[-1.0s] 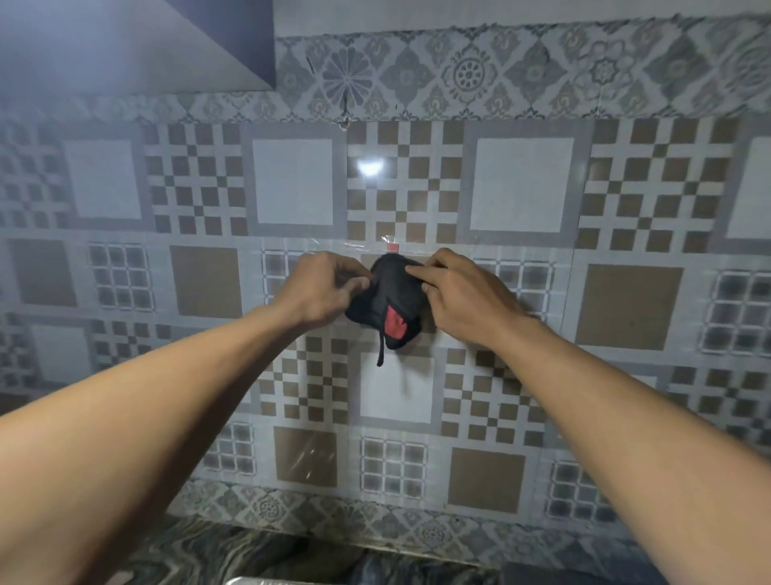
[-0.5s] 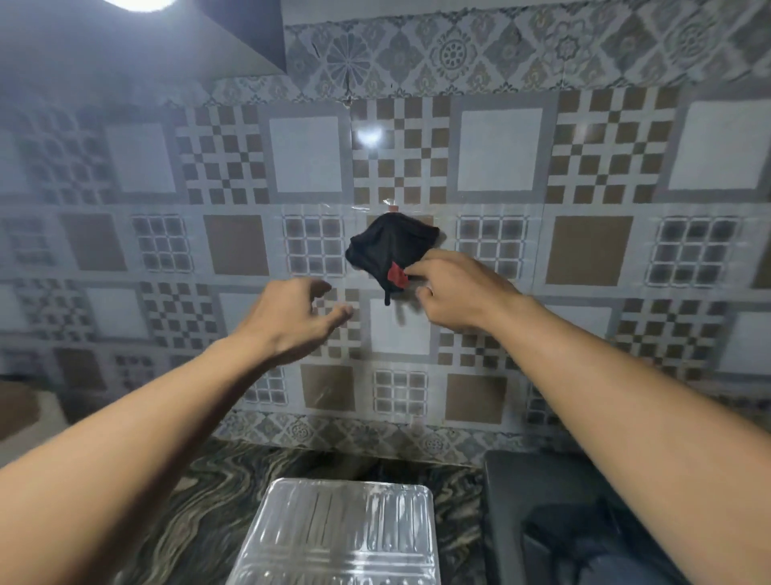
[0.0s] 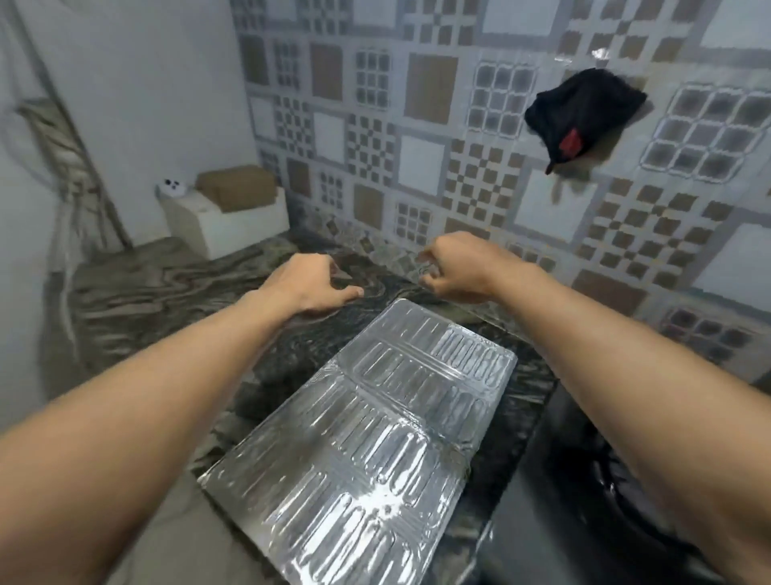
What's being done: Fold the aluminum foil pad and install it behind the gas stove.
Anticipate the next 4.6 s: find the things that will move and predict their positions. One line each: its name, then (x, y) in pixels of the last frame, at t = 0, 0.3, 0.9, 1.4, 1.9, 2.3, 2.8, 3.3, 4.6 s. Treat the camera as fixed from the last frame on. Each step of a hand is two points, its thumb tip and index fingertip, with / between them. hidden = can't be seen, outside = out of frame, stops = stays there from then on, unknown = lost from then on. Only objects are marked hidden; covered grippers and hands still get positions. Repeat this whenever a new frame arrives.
ribbed aluminum foil pad: (379, 432) (379, 432) (397, 438) (376, 411) (415, 341) (425, 325) (424, 316) (424, 315) (536, 294)
left hand: (366, 289)/(332, 278) (315, 386)/(278, 381) (316, 455)/(265, 418) (278, 360)/(272, 350) (301, 276)/(286, 245) (386, 244)/(287, 273) (411, 245)/(289, 253) (366, 225)/(306, 245) (397, 257)/(403, 214)
right hand: (425, 276)/(436, 272) (372, 358)/(366, 336) (345, 393)/(315, 362) (348, 362)/(333, 317) (395, 272)/(403, 273) (416, 260)/(400, 258) (411, 249)/(402, 249) (417, 250)/(395, 234) (527, 231)/(485, 205)

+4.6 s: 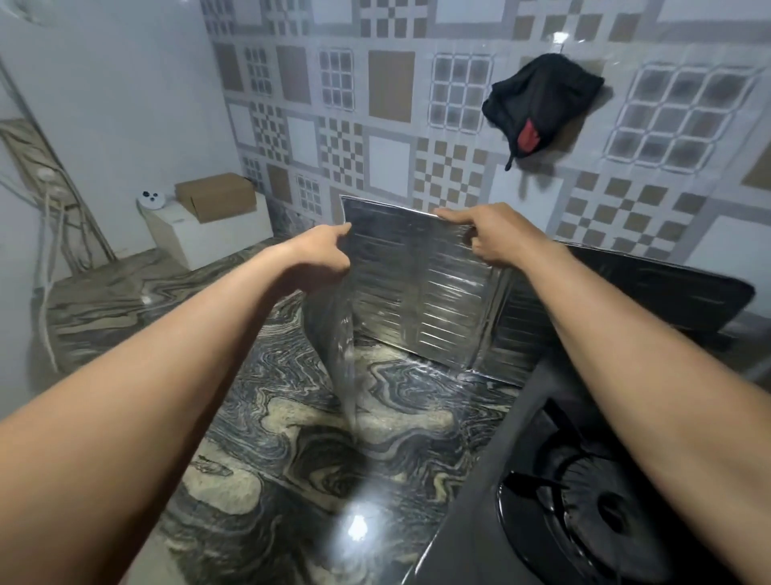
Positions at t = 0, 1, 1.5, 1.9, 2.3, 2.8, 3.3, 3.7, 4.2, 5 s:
ribbed aluminum foil pad: (482, 302) (601, 313) (663, 326) (712, 343) (699, 347) (722, 352) (715, 332) (723, 329) (739, 337) (726, 343)
left hand: (332, 266)/(346, 220) (438, 270)/(476, 223) (506, 285)/(548, 243) (531, 295)/(583, 251) (567, 319)/(598, 264) (574, 314)/(595, 309) (559, 303)/(567, 294) (552, 313)/(568, 282) (555, 323)/(551, 314) (575, 295)/(608, 241)
right hand: (483, 232)/(438, 206) (624, 254)/(572, 220) (646, 261)/(616, 219) (692, 275)/(648, 235) (659, 268)/(634, 228) (682, 282)/(658, 234) (587, 261)/(579, 232) (565, 294)/(587, 231) (590, 302)/(610, 238) (660, 312)/(655, 262)

